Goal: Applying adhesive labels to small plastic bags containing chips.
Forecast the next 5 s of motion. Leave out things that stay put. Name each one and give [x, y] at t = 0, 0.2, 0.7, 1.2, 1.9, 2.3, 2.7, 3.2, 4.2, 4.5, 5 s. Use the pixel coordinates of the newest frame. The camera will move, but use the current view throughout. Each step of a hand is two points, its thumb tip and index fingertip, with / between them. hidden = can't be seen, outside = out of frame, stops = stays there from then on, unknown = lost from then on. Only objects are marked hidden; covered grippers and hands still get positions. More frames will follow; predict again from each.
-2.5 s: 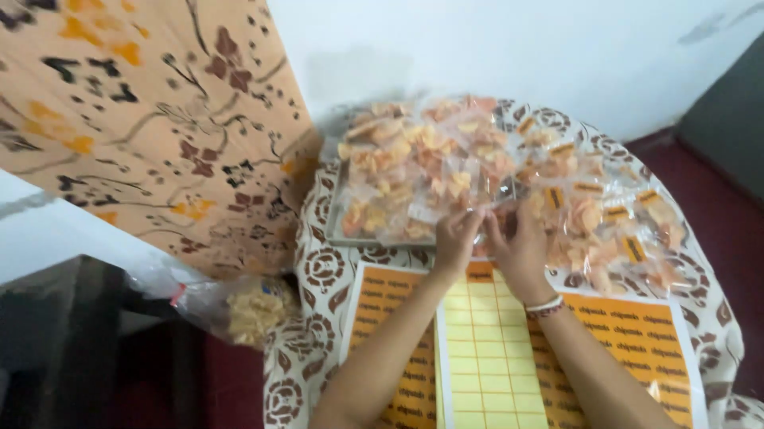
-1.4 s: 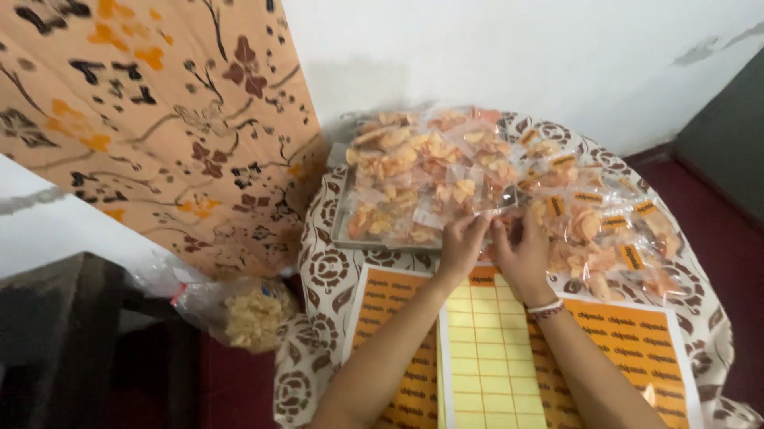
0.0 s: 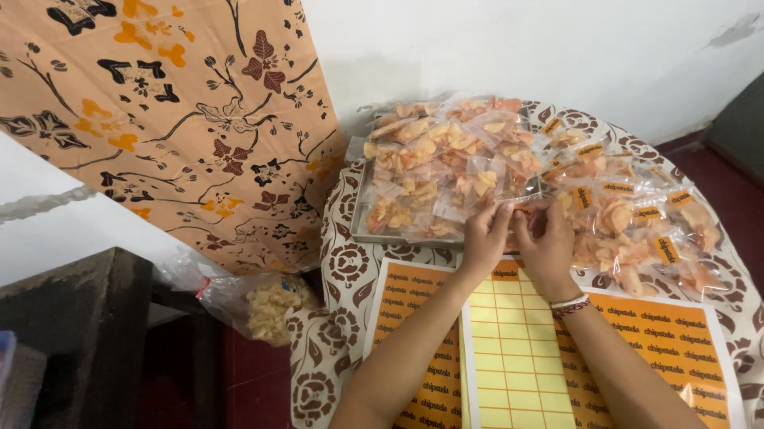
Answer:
left hand: [511, 206]/[518, 213] [513, 205]/[518, 198] [516, 208]/[521, 196] [516, 208]/[520, 198] [511, 208]/[516, 195] [513, 208]/[518, 195] [513, 209]/[512, 186] stops

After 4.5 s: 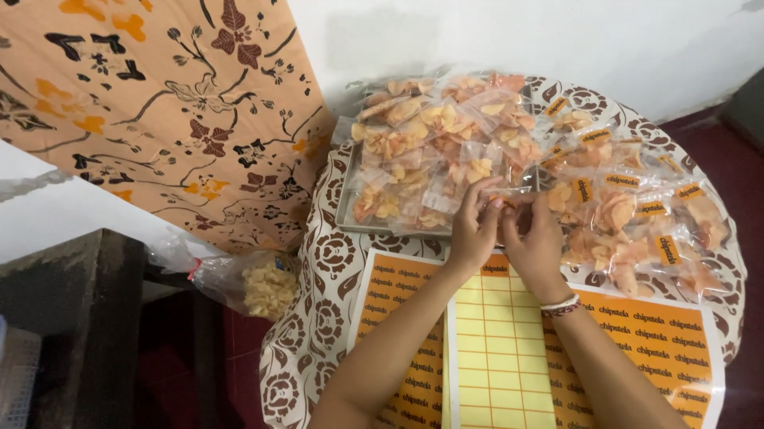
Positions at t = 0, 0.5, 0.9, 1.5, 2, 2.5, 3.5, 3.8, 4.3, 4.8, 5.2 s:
left hand: [499, 201]/[501, 176] [498, 202]/[500, 177] [498, 203]/[501, 180] [500, 203]/[502, 181] [512, 203]/[513, 195] [506, 202]/[508, 196] [510, 204]/[512, 199] [509, 206]/[511, 200] [495, 207]/[505, 210] [493, 205]/[503, 207] [498, 206]/[504, 227]
right hand: [506, 211]/[514, 205] [503, 211]/[512, 207] [506, 213]/[513, 207] [503, 213]/[514, 212] [511, 212]/[517, 206] [514, 209]/[517, 205] [513, 207]/[528, 206] [516, 209]/[532, 205] [521, 208]/[531, 205] [519, 208]/[528, 204] [516, 209]/[530, 212]

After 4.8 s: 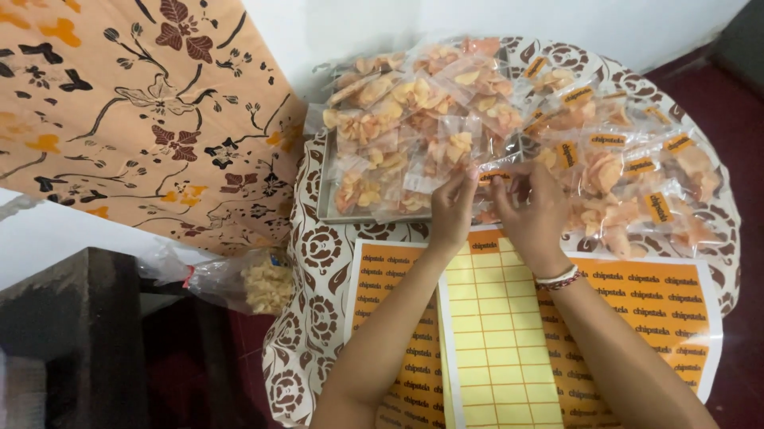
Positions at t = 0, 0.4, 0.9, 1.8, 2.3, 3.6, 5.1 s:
left hand: [474, 177]/[486, 177] [478, 178]/[487, 199] [482, 179]/[483, 212] [483, 181]/[492, 209] [474, 180]/[482, 207] [482, 186]/[486, 177] [488, 189]/[493, 161]

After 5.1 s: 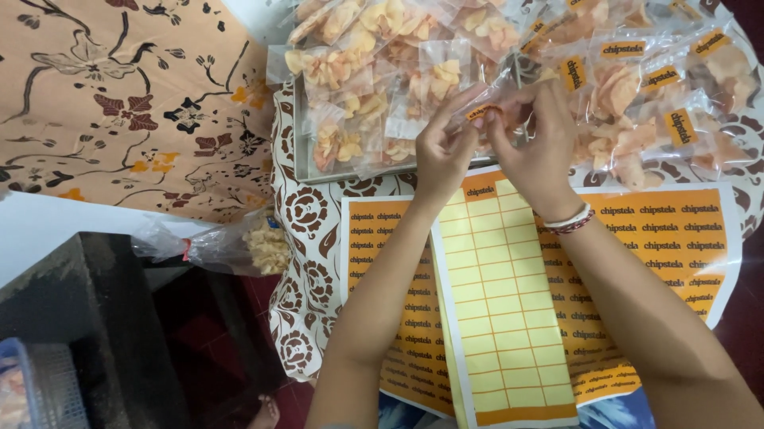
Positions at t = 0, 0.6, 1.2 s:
left hand: [478, 125]/[482, 90] [484, 126]/[484, 110] [483, 129]/[489, 106]

